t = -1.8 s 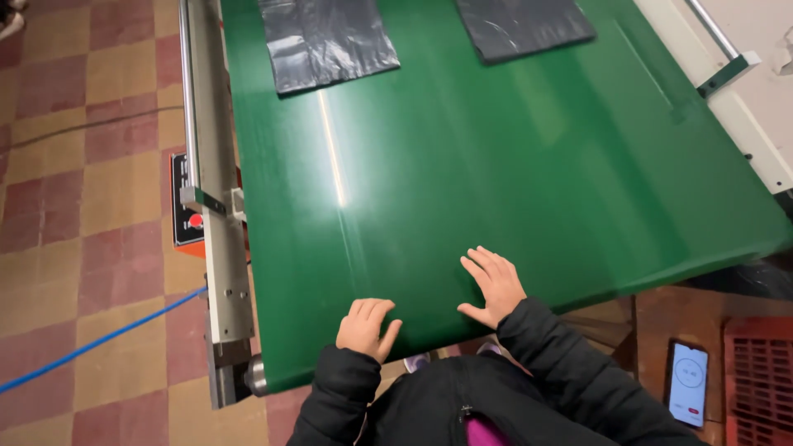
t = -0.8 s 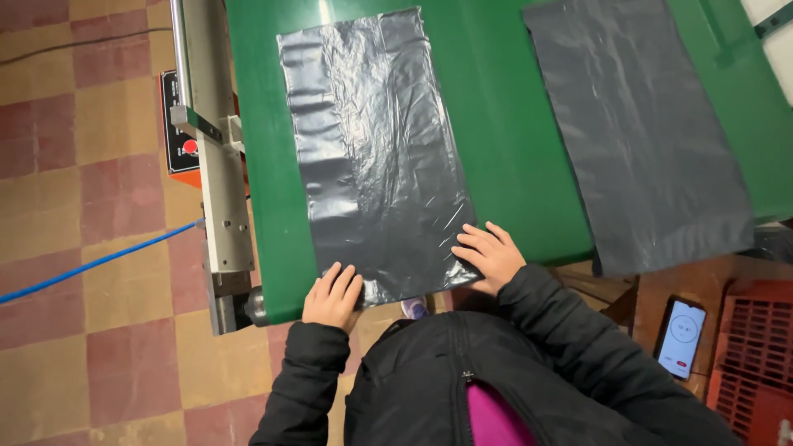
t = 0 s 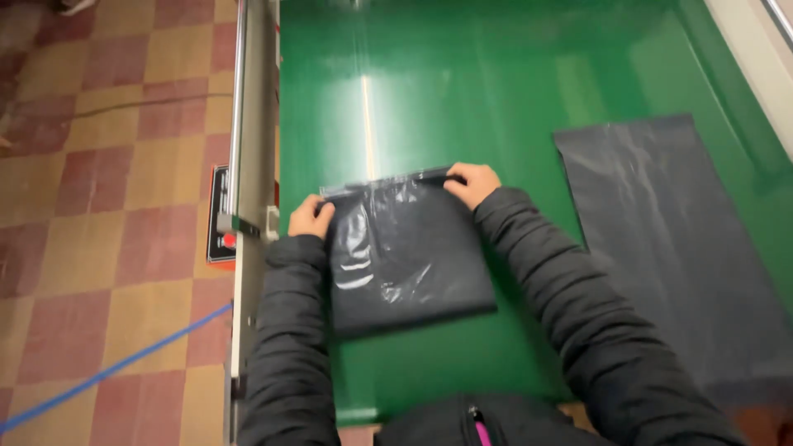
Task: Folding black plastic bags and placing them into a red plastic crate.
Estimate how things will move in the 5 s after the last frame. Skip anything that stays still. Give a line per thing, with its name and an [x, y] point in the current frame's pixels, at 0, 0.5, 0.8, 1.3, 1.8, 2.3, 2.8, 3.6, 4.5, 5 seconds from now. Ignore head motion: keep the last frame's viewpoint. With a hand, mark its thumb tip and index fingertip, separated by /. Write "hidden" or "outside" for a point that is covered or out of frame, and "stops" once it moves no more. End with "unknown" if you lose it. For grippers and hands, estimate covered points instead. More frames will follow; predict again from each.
black plastic bag: [406, 254] [403, 257] [417, 251] [410, 291] [395, 286] [386, 266] [420, 270] [382, 302] stops
black plastic bag: [675, 248] [675, 248] [675, 248] [675, 248] [675, 248] [675, 248] [675, 248] [660, 281] [566, 248] [577, 239]
left hand: [330, 202]/[325, 199] [328, 204]/[315, 202] [415, 257]/[406, 233] [309, 274]/[345, 263] [408, 304]/[388, 262] [344, 325]/[346, 317] [381, 268]/[370, 274] [648, 414]/[676, 406] [516, 194]/[508, 192] [583, 222]/[577, 198]
right hand: [446, 181]/[446, 173] [433, 186]/[436, 167] [440, 196]/[441, 188] [475, 317]/[469, 310] [399, 301]/[405, 254] [366, 340]/[351, 309] [448, 283]/[441, 285] [660, 444]/[663, 408] [642, 188]/[645, 165] [623, 187]/[626, 172]

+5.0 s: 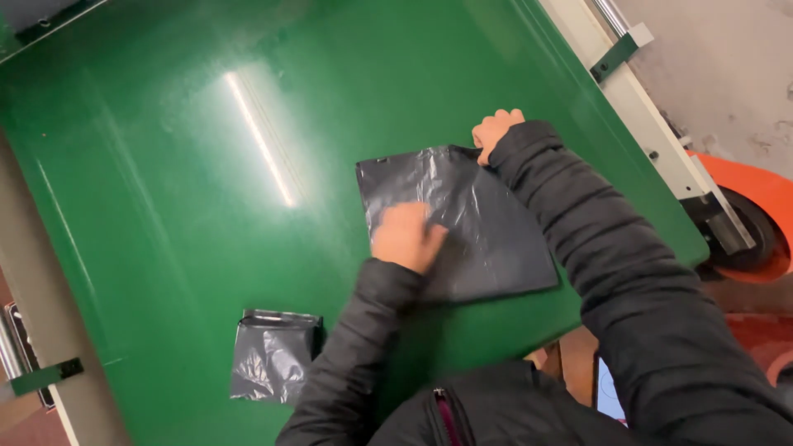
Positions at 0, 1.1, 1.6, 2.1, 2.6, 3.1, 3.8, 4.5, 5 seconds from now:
black plastic bag: [275, 356] [275, 356] [275, 356] [275, 356] [319, 394] [337, 362] hidden hidden hidden
black plastic bag: [458, 225] [530, 394] [556, 330] outside outside outside outside hidden hidden
black plastic bag: hidden hidden hidden hidden hidden hidden hidden [140, 400] [210, 425]
left hand: [441, 229]/[424, 205] [471, 382]/[471, 372] [505, 282]/[492, 277] [372, 444]/[360, 441] [263, 394]/[227, 383] [354, 422]/[352, 408] outside outside outside
right hand: [483, 161]/[482, 142] [481, 384]/[466, 367] [563, 307]/[552, 301] [463, 351]/[463, 331] [307, 416]/[319, 384] outside/[401, 397] outside outside outside

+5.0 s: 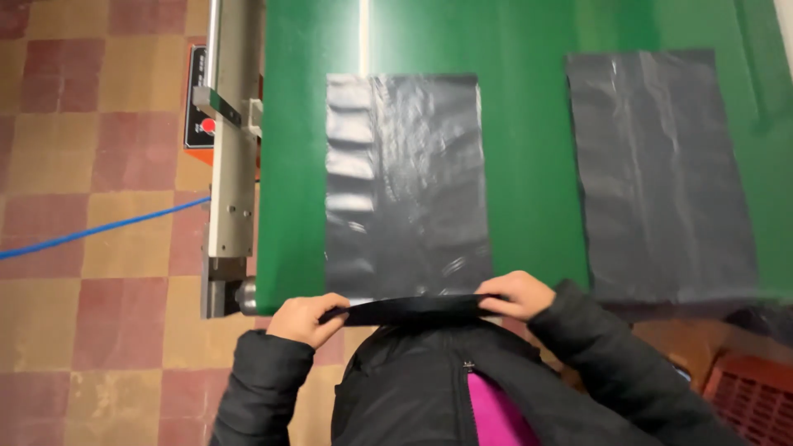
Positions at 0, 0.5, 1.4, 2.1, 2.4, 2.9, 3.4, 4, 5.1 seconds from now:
black plastic bag: [406, 198] [423, 166] [406, 188] [413, 214] [412, 207] [450, 199] [468, 200] stops
black plastic bag: [663, 176] [663, 176] [663, 176] [663, 176] [663, 176] [663, 176] [680, 203] [621, 165] [626, 185]
left hand: [343, 314]/[344, 300] [363, 99]/[357, 94] [314, 168]/[344, 162] [381, 272]/[377, 266] [382, 191]/[370, 198] [460, 221]/[443, 198] [628, 307]/[652, 303] [555, 122]/[553, 125] [513, 160]/[540, 168]
right hand: [483, 302]/[477, 294] [475, 92]/[476, 88] [463, 209]/[458, 199] [395, 274]/[381, 258] [436, 220]/[434, 225] [525, 325]/[513, 331] [661, 336]/[663, 314] [686, 148]/[689, 141] [676, 214]/[676, 202]

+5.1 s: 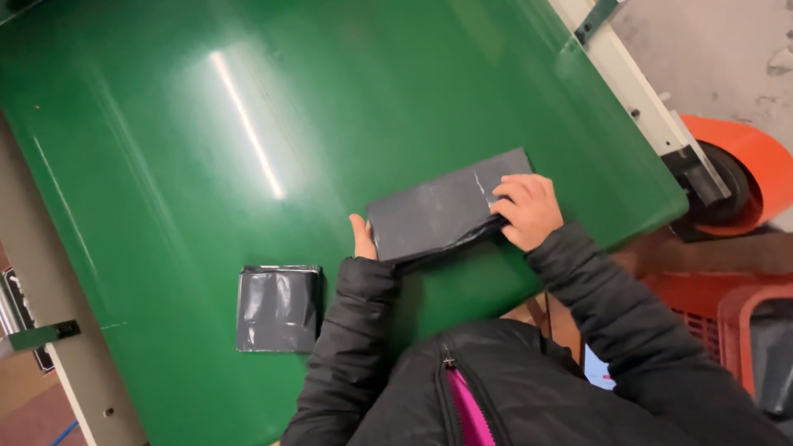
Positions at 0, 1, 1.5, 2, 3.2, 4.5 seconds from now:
black plastic bag: [279, 308] [279, 308] [279, 308] [279, 369] [503, 434] hidden
black plastic bag: [449, 208] [485, 219] [494, 233] [288, 315] [490, 399] hidden
left hand: [353, 216]/[389, 205] [441, 201]/[450, 226] [464, 228]/[450, 225] [246, 324]/[233, 332] [488, 402]/[502, 392] outside
right hand: [505, 218]/[496, 209] [505, 248]/[496, 236] [518, 233]/[525, 237] [310, 323]/[307, 281] [509, 399]/[517, 374] [483, 427]/[502, 397]

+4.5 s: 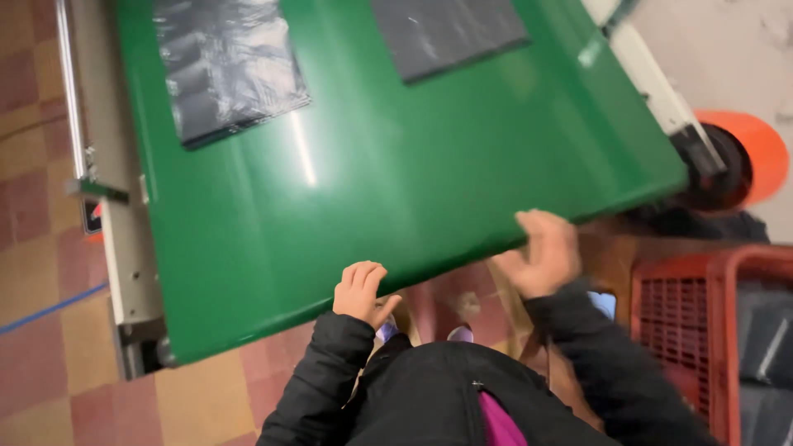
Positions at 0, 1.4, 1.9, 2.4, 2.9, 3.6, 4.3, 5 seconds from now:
black plastic bag: [229, 59] [236, 161] [237, 162] [234, 197] [254, 210] [305, 201] [304, 228] [304, 228]
black plastic bag: [449, 30] [449, 30] [449, 30] [449, 30] [449, 30] [449, 30] [498, 159] [476, 127]
left hand: [396, 296]/[384, 270] [186, 143]/[186, 137] [206, 150]/[189, 139] [154, 214]/[196, 199] [232, 275]/[228, 273] [268, 187]/[254, 191] [482, 276]/[503, 263] [410, 116]/[406, 114]
right hand: [500, 246]/[525, 216] [277, 102]/[278, 88] [284, 120]/[279, 112] [290, 200]/[278, 194] [244, 262]/[221, 245] [328, 208]/[324, 209] [529, 307]/[524, 278] [525, 107]/[534, 92]

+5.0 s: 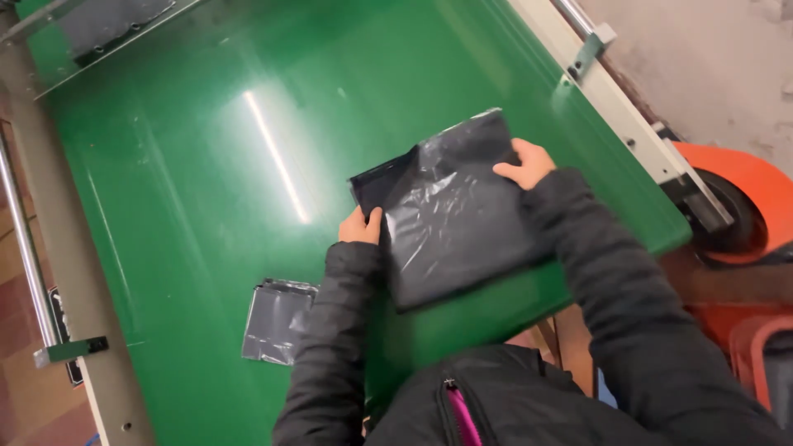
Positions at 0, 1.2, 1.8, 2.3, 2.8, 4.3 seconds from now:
black plastic bag: [280, 322] [280, 322] [280, 322] [280, 322] [280, 322] outside
black plastic bag: [452, 211] [451, 252] [491, 261] [512, 249] [458, 287] outside
left hand: [380, 209]/[375, 204] [393, 292]/[364, 267] [460, 343]/[453, 340] [473, 243]/[468, 256] [393, 371]/[382, 363] outside
right hand: [498, 169]/[504, 150] [511, 276]/[502, 269] [482, 351]/[460, 328] [540, 282]/[528, 264] [451, 329]/[452, 306] outside

